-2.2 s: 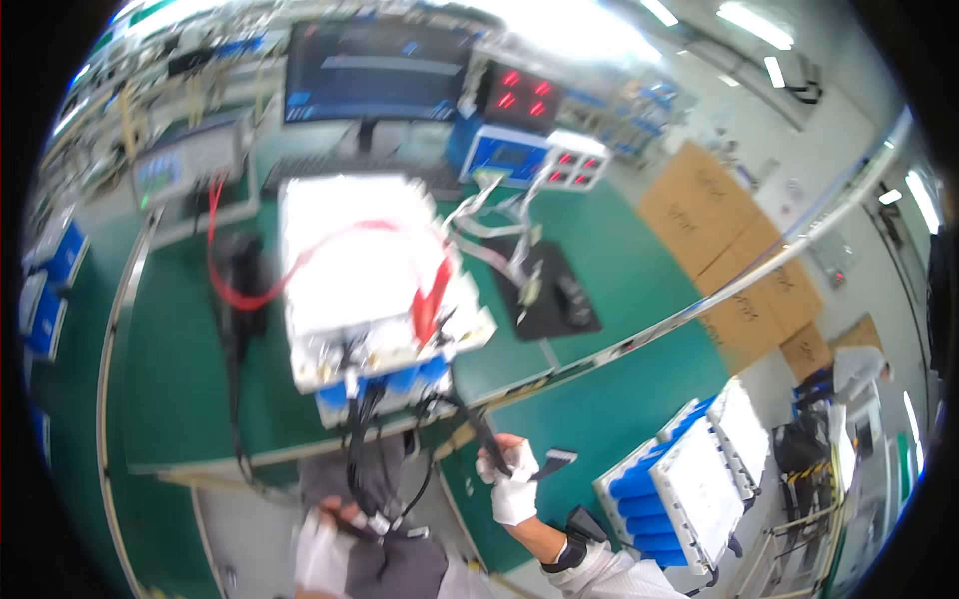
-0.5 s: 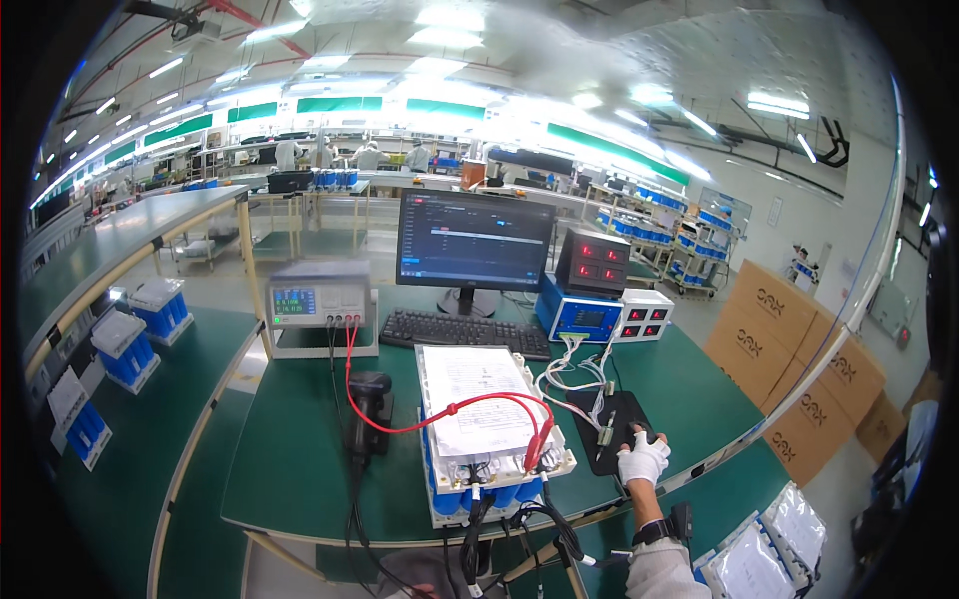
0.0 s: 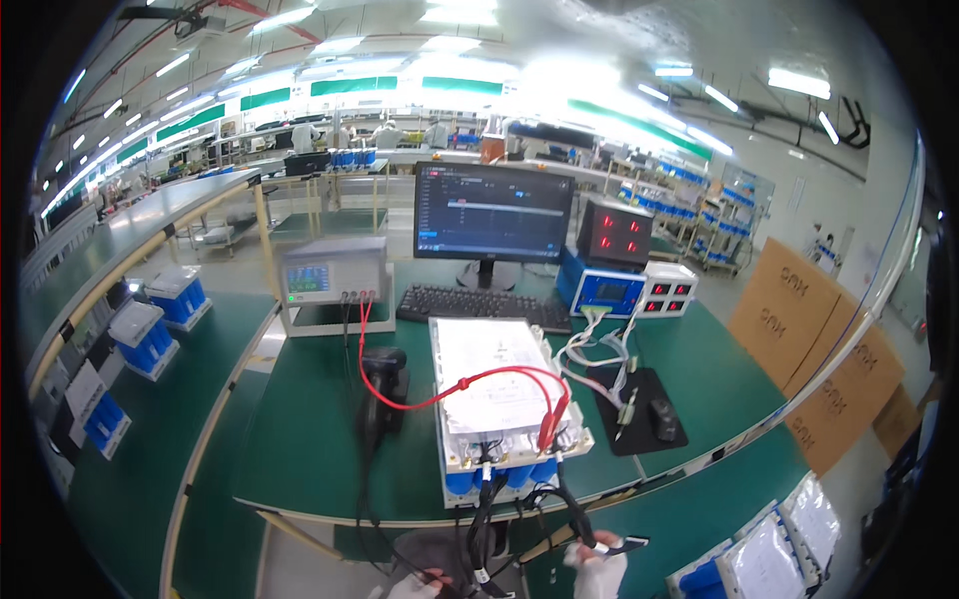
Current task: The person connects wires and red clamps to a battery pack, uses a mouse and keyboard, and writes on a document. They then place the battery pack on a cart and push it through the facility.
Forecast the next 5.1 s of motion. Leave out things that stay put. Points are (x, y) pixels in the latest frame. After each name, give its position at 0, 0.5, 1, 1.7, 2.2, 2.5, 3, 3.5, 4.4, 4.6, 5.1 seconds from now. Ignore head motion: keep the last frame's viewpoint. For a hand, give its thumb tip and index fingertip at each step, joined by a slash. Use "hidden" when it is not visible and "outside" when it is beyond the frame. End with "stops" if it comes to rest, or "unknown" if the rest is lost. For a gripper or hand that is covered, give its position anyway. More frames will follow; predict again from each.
black test clamps with black leads: (435, 581) (470, 589) (346, 562) (455, 556) (455, 556) (455, 556) (455, 556) (455, 556) (455, 556) (455, 556) hidden
left hand: (436, 582)/(440, 574) (451, 589)/(463, 590) (328, 571)/(311, 553) (486, 579)/(485, 578) (485, 579)/(487, 581) (473, 568)/(474, 568) (495, 584)/(493, 586) (478, 579)/(475, 580) (477, 597)/outside (417, 568)/(423, 570) (514, 424)/(528, 411)
right hand: (594, 543)/(594, 535) outside outside outside/(498, 585) outside/(495, 582) outside/(500, 579) outside/(501, 579) (506, 598)/(501, 594) (532, 587)/(535, 576) (541, 578)/(543, 570) (526, 580)/(515, 581)

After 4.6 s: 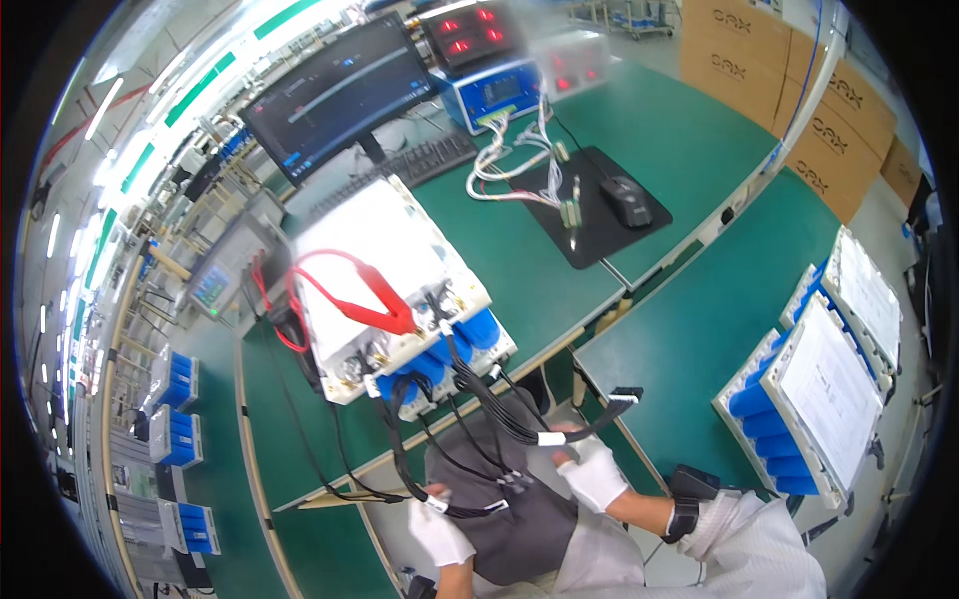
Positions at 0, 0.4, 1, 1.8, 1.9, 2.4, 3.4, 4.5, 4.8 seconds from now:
red test clamps with red leads: (385, 308) (385, 308) (416, 284) (430, 280) stops
black test clamps with black leads: (390, 497) hidden hidden hidden hidden (372, 487) (513, 511) (472, 482) (466, 480)
left hand: (434, 495)/(443, 493) (313, 353)/(350, 315) (352, 248)/(409, 255) (350, 400)/(330, 369) (328, 424)/(317, 398) (377, 488)/(364, 479) (457, 498)/(461, 488) (465, 488)/(471, 479) (473, 485)/(478, 479)
right hand: (559, 455)/(558, 445) (547, 461)/(538, 465) (543, 463)/(533, 472) (552, 470)/(542, 473) (553, 472)/(543, 474) (549, 479)/(533, 474) (534, 493)/(536, 493) (639, 218)/(654, 195) (613, 225)/(624, 187)

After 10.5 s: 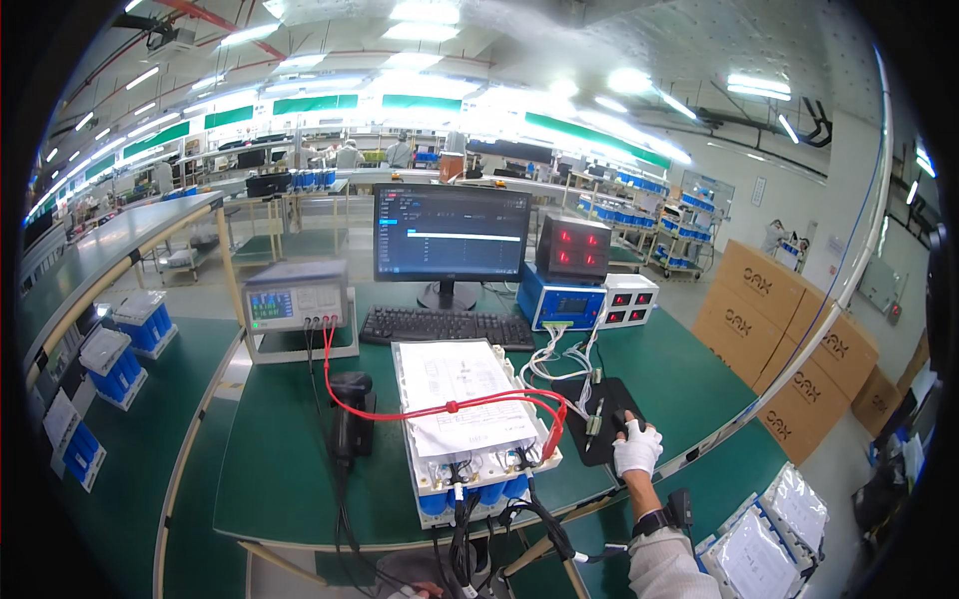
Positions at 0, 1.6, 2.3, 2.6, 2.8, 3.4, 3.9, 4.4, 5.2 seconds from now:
red test clamps with red leads: (554, 434) (554, 434) (554, 434) (554, 434) (554, 434) (554, 434) (554, 434) (554, 434) (306, 501)
black test clamps with black leads: (415, 590) hidden hidden hidden outside (325, 565) stops
left hand: (422, 595)/(428, 590) (371, 598)/(374, 591) outside (478, 591)/(474, 595) (469, 583)/(466, 581) (467, 588)/(460, 590) (481, 588)/(471, 589) (426, 516)/(421, 497) (295, 488)/(300, 472)
right hand: (621, 438)/(630, 416) outside outside outside outside/(479, 598) outside/(491, 591) outside outside/(496, 587) (518, 597)/(507, 583)

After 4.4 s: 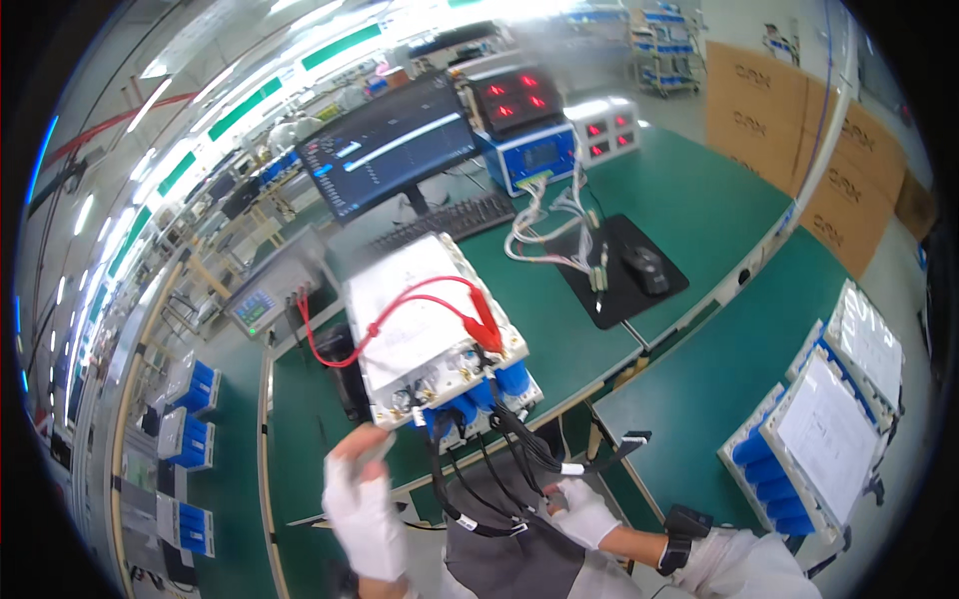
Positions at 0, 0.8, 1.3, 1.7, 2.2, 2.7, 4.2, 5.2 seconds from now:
red test clamps with red leads: (482, 325) (276, 476) (359, 523) stops
paper document in clear sleeve: (414, 308) (414, 308) (414, 308) (414, 308) (414, 308) (414, 308) outside (479, 548)
pen: (601, 279) (601, 279) (601, 279) (611, 260) (616, 248) (467, 325) (561, 582) (530, 582)
left hand: (375, 459)/(376, 437) (266, 467)/(275, 450) (444, 530)/(430, 515) (551, 482)/(550, 483) (541, 484)/(537, 485) (540, 489)/(534, 488) (452, 585)/(500, 580) (453, 569)/(453, 559)
right hand: (551, 508)/(551, 492) (575, 498)/(560, 485) (634, 319)/(632, 306) (615, 282)/(623, 261) (619, 271)/(618, 272) (499, 329)/(467, 306) (531, 583)/(541, 578) (488, 581)/(497, 579)

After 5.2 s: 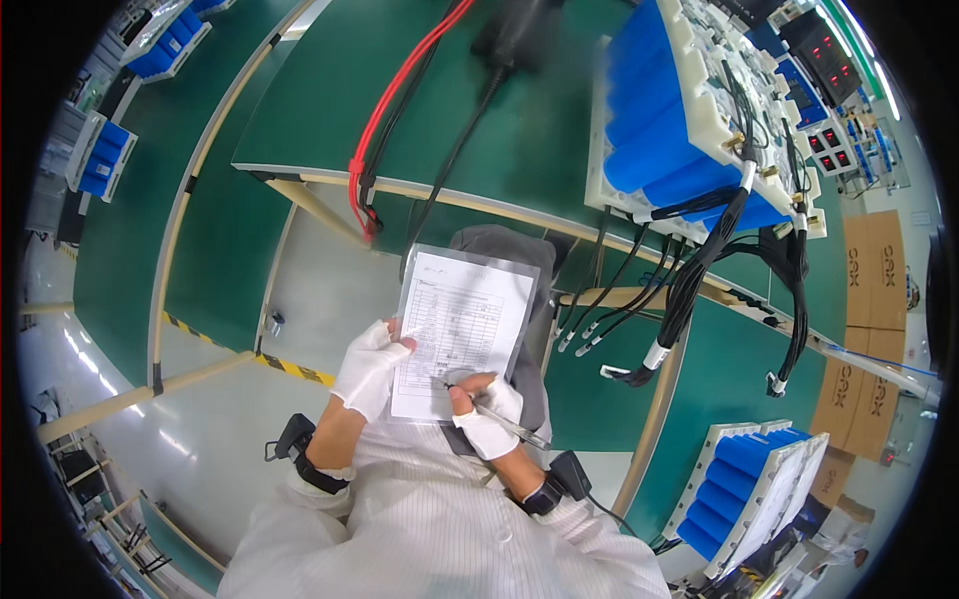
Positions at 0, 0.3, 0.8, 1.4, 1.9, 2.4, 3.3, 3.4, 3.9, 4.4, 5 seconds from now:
blue battery pack with white frame and black wires: (697, 127) (697, 127) (697, 127) (697, 127) (697, 127) (697, 127) (697, 127) (717, 135) (662, 153) (693, 165) (163, 388)
paper document in clear sleeve: (462, 335) (460, 336) (459, 341) (458, 338) (457, 343) (433, 346) (743, 94) (770, 112) (735, 125) hidden (143, 467)
pen: (498, 418) (498, 424) (493, 425) (493, 423) (492, 422) (616, 424) (751, 186) (751, 186) (751, 186) hidden hidden
left hand: (411, 343)/(414, 327) (410, 352)/(414, 327) (410, 350)/(413, 326) (409, 350)/(412, 324) (409, 351)/(411, 326) (374, 360)/(374, 342) (649, 34)/outside (715, 35)/(712, 2) (740, 89)/(699, 79) outside (114, 490)/(157, 465)
right hand: (451, 389)/(461, 390) (448, 394)/(466, 404) (448, 390)/(463, 402) (450, 388)/(462, 401) (450, 390)/(463, 404) (601, 398)/(593, 405) (835, 290)/(821, 283) (856, 421)/(836, 392) (717, 239)/(674, 241) (867, 264)/(849, 315) (284, 329)/(394, 264)

